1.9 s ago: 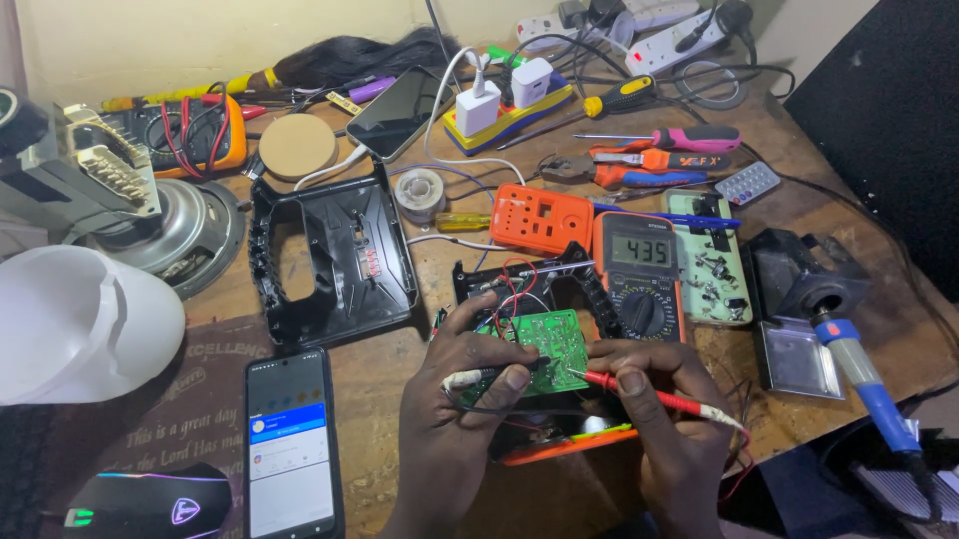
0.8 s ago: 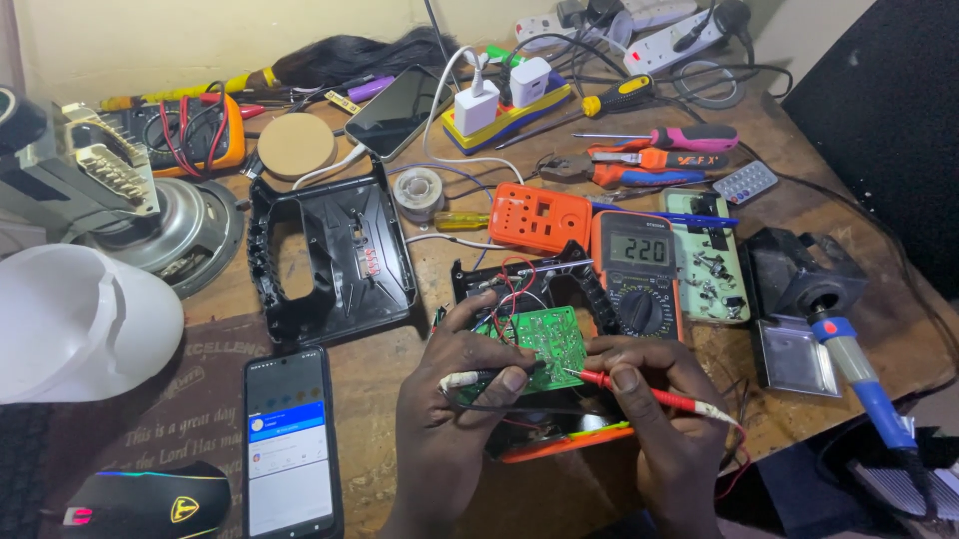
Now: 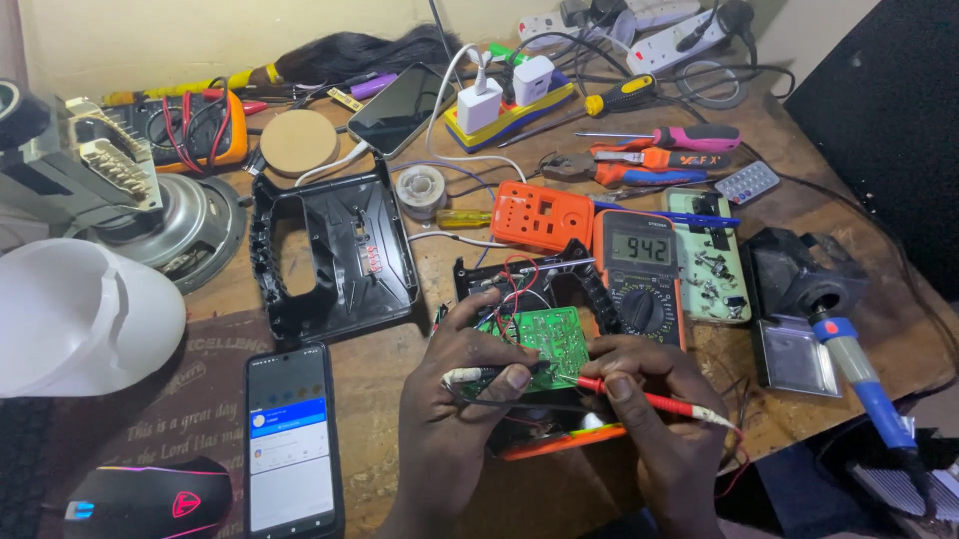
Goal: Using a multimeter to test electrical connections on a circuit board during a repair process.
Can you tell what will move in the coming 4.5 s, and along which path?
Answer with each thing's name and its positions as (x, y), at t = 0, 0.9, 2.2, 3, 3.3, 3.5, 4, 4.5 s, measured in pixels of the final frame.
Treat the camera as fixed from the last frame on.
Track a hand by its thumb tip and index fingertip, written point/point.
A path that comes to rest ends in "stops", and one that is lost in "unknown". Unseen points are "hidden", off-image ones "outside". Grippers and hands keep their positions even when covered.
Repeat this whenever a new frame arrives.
red multimeter probe: (649, 398) (650, 394) (637, 416) (639, 409) stops
black multimeter probe: (490, 371) (490, 373) (469, 379) stops
left hand: (525, 364)/(533, 364) (522, 368)/(534, 366) (504, 371)/(515, 374) stops
right hand: (617, 376)/(607, 376) (620, 373)/(609, 373) (594, 391)/(591, 388) (603, 384)/(593, 384) stops

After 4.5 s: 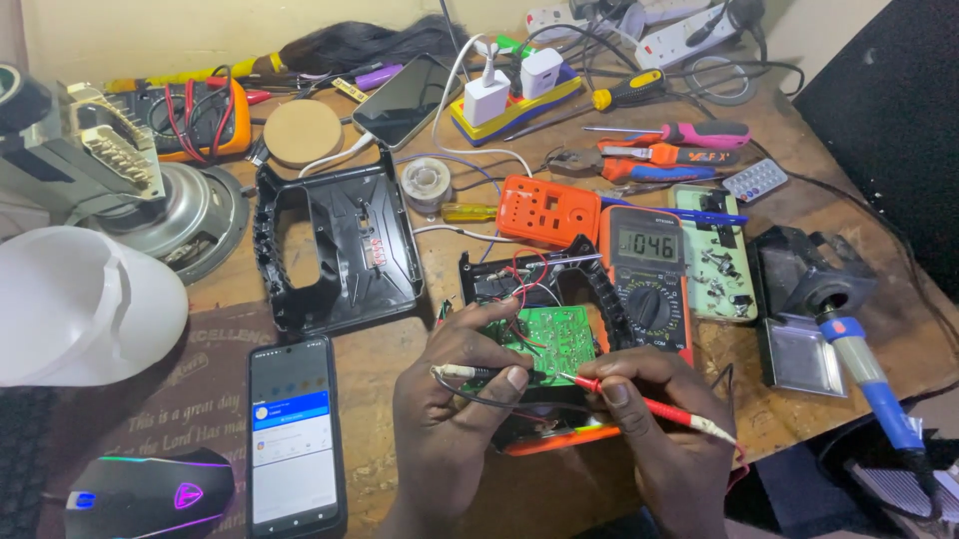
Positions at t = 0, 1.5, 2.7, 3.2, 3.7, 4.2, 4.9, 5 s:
red multimeter probe: (649, 404) (630, 426) (634, 417) (635, 407) (638, 400) stops
right hand: (614, 380)/(603, 380) (584, 391)/(578, 389) (588, 390)/(581, 383) (594, 381)/(584, 381) (600, 374)/(587, 376) stops

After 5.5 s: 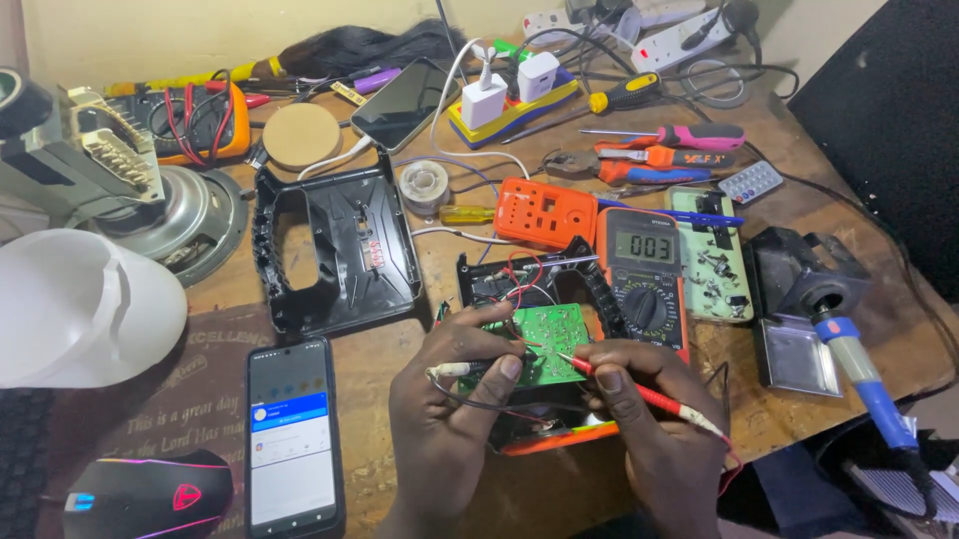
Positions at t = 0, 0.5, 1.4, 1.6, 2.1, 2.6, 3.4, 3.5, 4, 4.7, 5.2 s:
red multimeter probe: (640, 391) (637, 388) (636, 384) (636, 385) (638, 384) (638, 383) (639, 384) (639, 384) (648, 337) (634, 331) (635, 333)
black multimeter probe: (478, 365) (478, 366) (483, 369) (481, 369) (482, 367) (483, 367) (484, 365) (485, 364) (498, 368) (509, 362) (509, 366)
left hand: (515, 355)/(521, 359) (512, 356)/(521, 356) (518, 359)/(526, 367) (519, 359)/(527, 367) (518, 358)/(526, 365) (520, 358)/(526, 363) (519, 354)/(525, 358) (518, 355)/(527, 353) (536, 352)/(541, 339) (543, 352)/(549, 340) (543, 352)/(550, 343)
right hand: (609, 364)/(591, 364) (602, 364)/(591, 362) (605, 358)/(589, 363) (604, 359)/(588, 363) (606, 356)/(589, 361) (606, 356)/(590, 360) (608, 360)/(592, 364) (607, 361)/(592, 364) (600, 329)/(599, 307) (593, 321)/(593, 321) (595, 323)/(592, 324)

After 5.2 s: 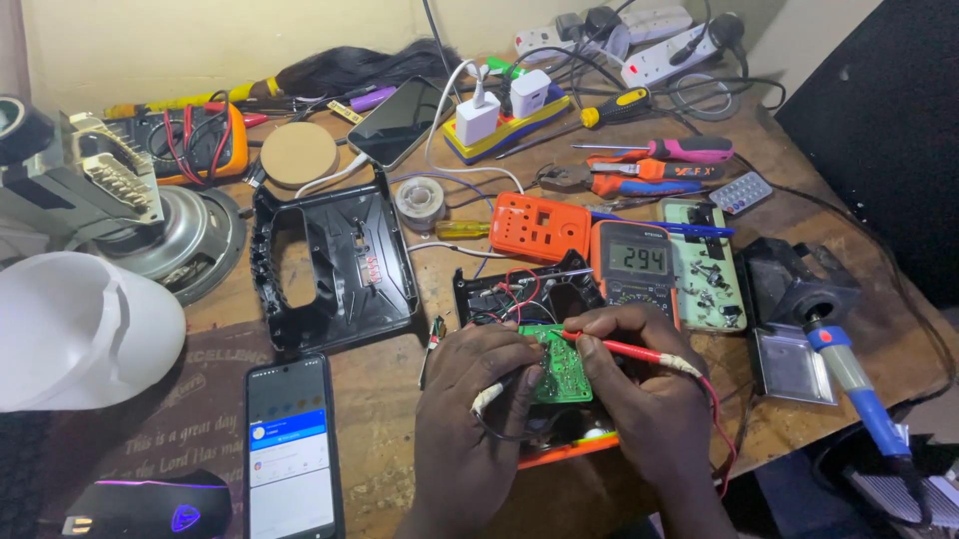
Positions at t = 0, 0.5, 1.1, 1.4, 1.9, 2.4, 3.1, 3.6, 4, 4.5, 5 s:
green and tan circuit board: (544, 364) (547, 365) (544, 366) (544, 365) (546, 366) (545, 364) (545, 364) (540, 368) (542, 340) (528, 357) (541, 352)
red multimeter probe: (626, 349) (628, 350) (627, 353) (626, 352) (628, 352) (646, 352) (658, 356) (651, 398) (683, 354) (634, 357) (676, 377)
black multimeter probe: (502, 383) (500, 380) (501, 382) (501, 382) (503, 382) (502, 383) (501, 383) (473, 418) (433, 400) (454, 370) (455, 359)
left hand: (535, 370)/(543, 360) (534, 370)/(541, 361) (534, 370)/(542, 360) (535, 370)/(540, 361) (535, 370)/(543, 364) (535, 370)/(543, 360) (535, 371)/(543, 361) (503, 387)/(522, 366) (456, 368)/(474, 343) (463, 378)/(479, 340) (483, 369)/(481, 327)
right hand: (587, 339)/(584, 340) (589, 339)/(587, 339) (585, 340)/(588, 342) (587, 339)/(589, 342) (589, 338)/(588, 342) (605, 335)/(608, 334) (610, 326)/(603, 318) (599, 404)/(570, 344) (620, 312)/(610, 326) (586, 328)/(565, 328) (633, 330)/(609, 316)

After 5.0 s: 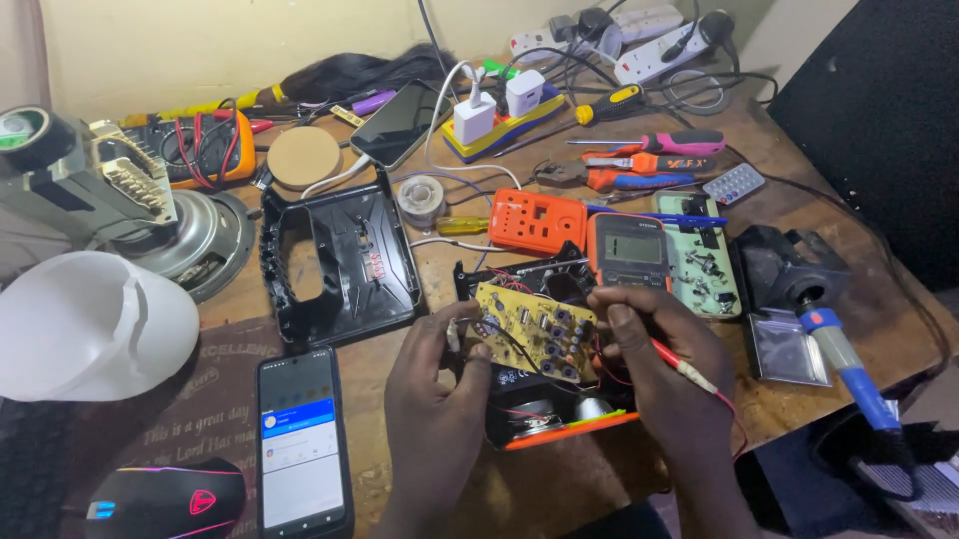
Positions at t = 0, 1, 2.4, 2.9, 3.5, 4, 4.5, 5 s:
green and tan circuit board: (533, 332) (514, 321) (519, 317) (518, 311) stops
red multimeter probe: (661, 350) (615, 379) (580, 366) (569, 372) (564, 377) (559, 369) (562, 379) (572, 370)
left hand: (479, 350)/(477, 311) (511, 361)/(491, 293) (512, 364)/(497, 305) (512, 358)/(500, 304) (517, 356)/(495, 296) stops
right hand: (620, 308)/(597, 296) (558, 347)/(564, 347) (535, 353)/(544, 351) (525, 353)/(529, 349) (522, 359)/(528, 351) (521, 349)/(522, 344) (524, 361)/(528, 360) (536, 346)/(537, 343)

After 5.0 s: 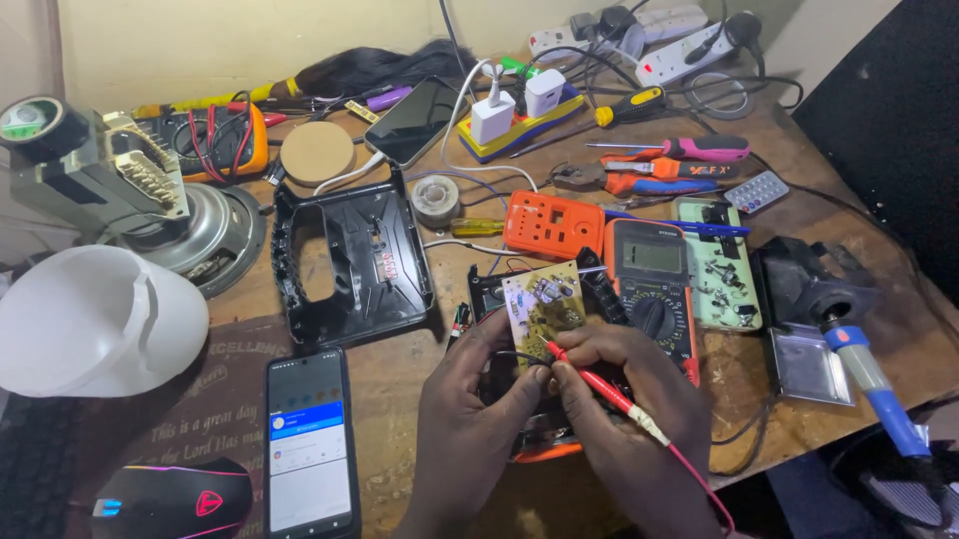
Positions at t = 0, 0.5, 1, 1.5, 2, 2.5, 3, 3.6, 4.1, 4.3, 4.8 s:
red multimeter probe: (602, 388) (600, 387) (607, 387) (599, 383) (600, 388) (606, 394) (605, 389) (597, 403) (613, 388) (616, 382) (617, 374)
right hand: (563, 361)/(566, 358) (562, 362)/(563, 361) (562, 363)/(575, 366) (556, 365)/(559, 359) (553, 370)/(559, 377) (562, 374)/(569, 371) (558, 367)/(565, 370) (548, 385)/(555, 372) (568, 366)/(568, 352) (579, 364)/(579, 360) (580, 355)/(583, 355)

